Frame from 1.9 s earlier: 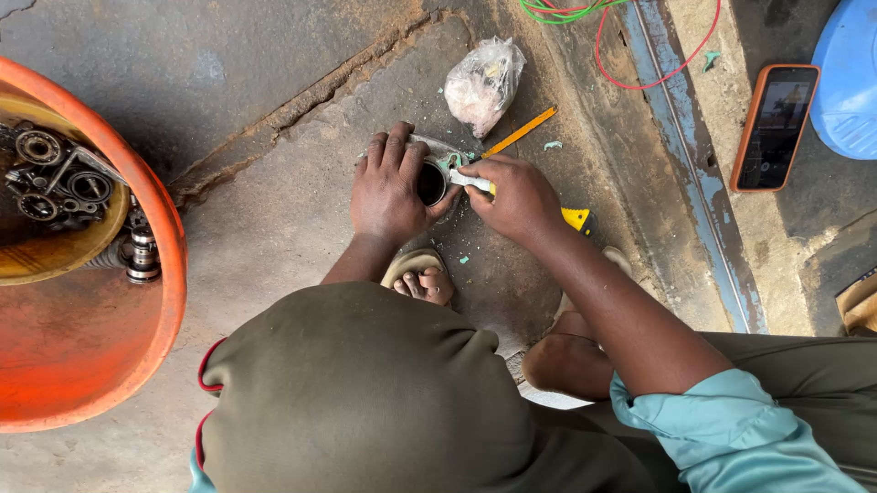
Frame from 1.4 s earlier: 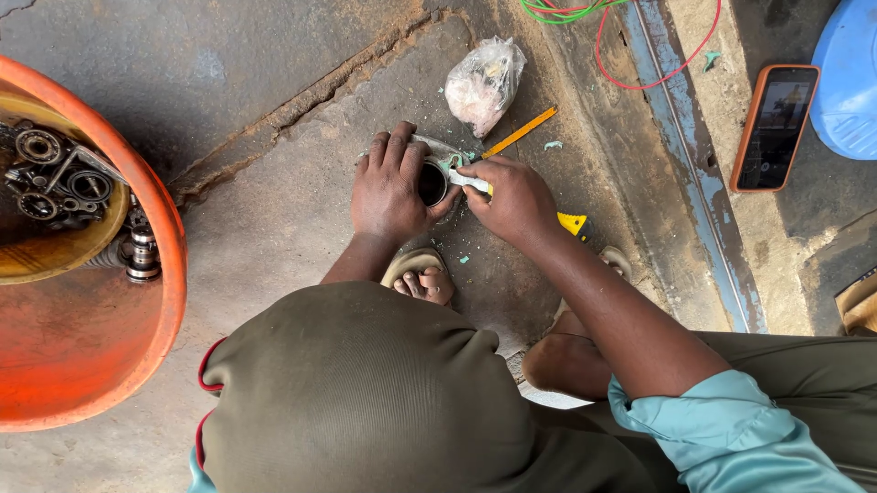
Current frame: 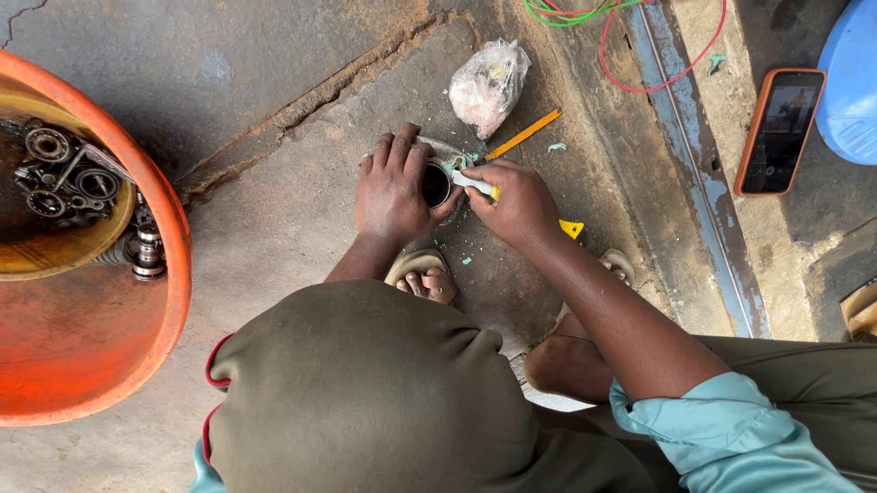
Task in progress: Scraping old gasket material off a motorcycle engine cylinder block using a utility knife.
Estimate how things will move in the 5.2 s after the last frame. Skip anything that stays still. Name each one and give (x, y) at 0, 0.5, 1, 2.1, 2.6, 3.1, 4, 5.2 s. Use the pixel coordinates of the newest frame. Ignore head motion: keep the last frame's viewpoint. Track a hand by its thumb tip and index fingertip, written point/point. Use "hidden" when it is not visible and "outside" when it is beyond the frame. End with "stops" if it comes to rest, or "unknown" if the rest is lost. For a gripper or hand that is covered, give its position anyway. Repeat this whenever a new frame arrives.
yellow utility knife: (518, 205) (513, 188) (546, 201) (522, 166) (533, 159) (533, 147) (516, 193) (498, 159)
grey metal engine cylinder block: (429, 179) (422, 167) (429, 218) (429, 218) (429, 218) (429, 218) (429, 218) (396, 157)
left hand: (458, 191)/(425, 148) (462, 177)/(425, 135) (420, 149)/(398, 73) unknown
right hand: (470, 191)/(467, 171) (474, 179)/(474, 154) (480, 191)/(481, 174) (499, 169)/(497, 156) (490, 160)/(487, 140) (487, 145)/(491, 134) (500, 167)/(507, 161) (474, 121)/(469, 103)

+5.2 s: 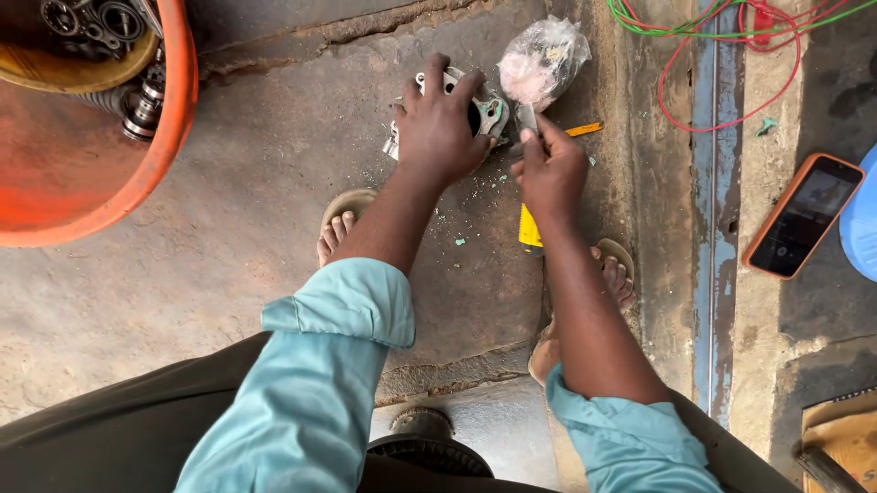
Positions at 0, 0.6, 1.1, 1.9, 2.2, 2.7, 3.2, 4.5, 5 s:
yellow utility knife: (530, 181) (531, 185) (522, 197) (509, 167) (504, 168) stops
left hand: (486, 143)/(476, 79) (481, 81)/(464, 80) (455, 73)/(458, 74) (452, 77)/(457, 74) stops
right hand: (522, 133)/(522, 115) (510, 141)/(516, 141) (505, 158)/(511, 151) (490, 142)/(497, 124) stops

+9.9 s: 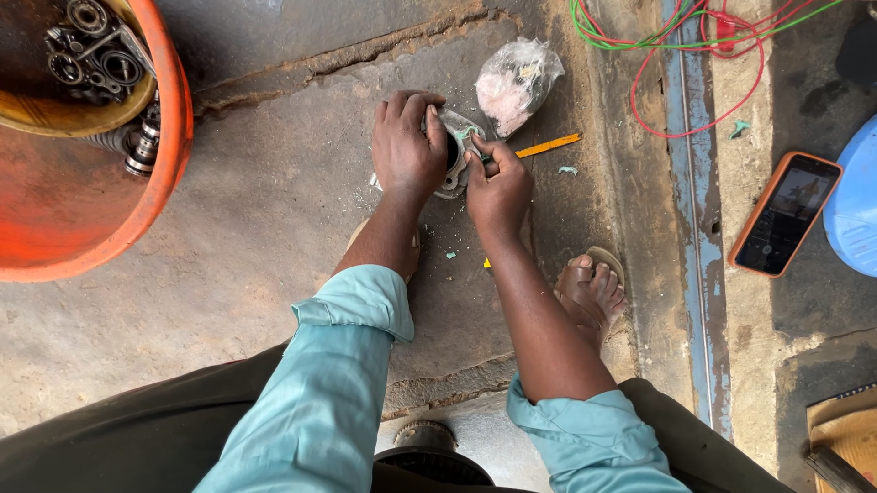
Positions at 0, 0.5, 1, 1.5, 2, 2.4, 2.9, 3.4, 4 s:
yellow utility knife: (489, 196) (488, 195) (487, 184) (504, 204) (509, 191) (539, 214) (499, 187) (500, 195) (500, 187)
right hand: (467, 154)/(475, 139) (469, 156)/(475, 141) (467, 157)/(473, 142) (471, 153)/(465, 140) (467, 151)/(466, 134) (481, 160)/(481, 158) (475, 161)/(484, 145) stops

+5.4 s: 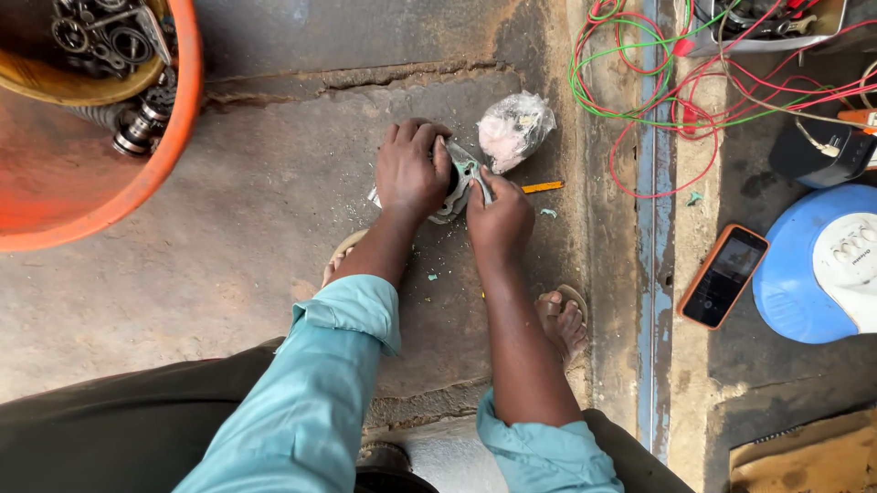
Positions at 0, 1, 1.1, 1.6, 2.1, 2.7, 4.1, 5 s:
yellow utility knife: (492, 216) (496, 203) (518, 214) (542, 183) (541, 171) (551, 171) (543, 176) (535, 175)
right hand: (475, 183)/(486, 171) (475, 179)/(483, 167) (479, 177)/(483, 159) (479, 167)/(476, 147) (479, 162)/(471, 149) (484, 164)/(475, 150) (479, 168)/(472, 154) (474, 167)/(468, 150)

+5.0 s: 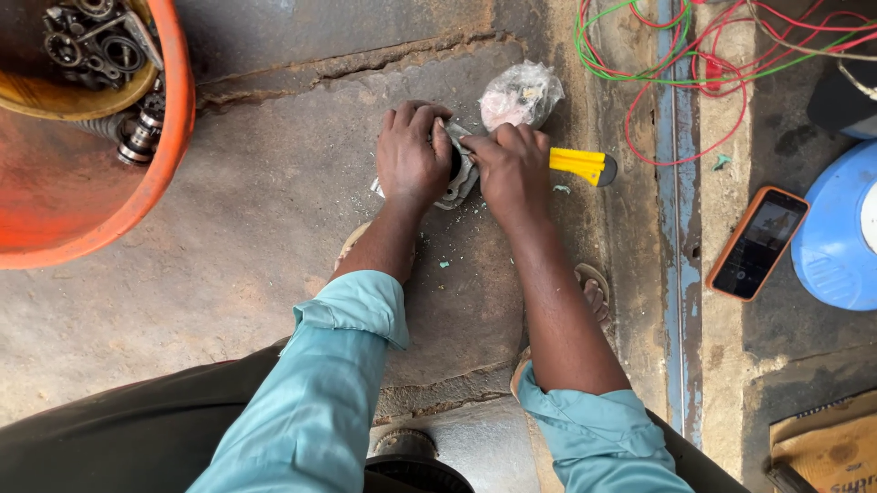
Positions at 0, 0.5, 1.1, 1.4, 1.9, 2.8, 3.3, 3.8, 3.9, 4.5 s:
yellow utility knife: (540, 156) (543, 163) (532, 192) (537, 199) (530, 202) (496, 181) (510, 180) (511, 176) (503, 206) (501, 206)
right hand: (476, 153)/(468, 136) (477, 159)/(472, 139) (472, 160)/(477, 138) (492, 158)/(495, 141) (483, 162)/(488, 143) (484, 153)/(489, 139) (490, 153)/(495, 139) (489, 153)/(494, 137) (478, 156)/(481, 142) (476, 154)/(480, 139)

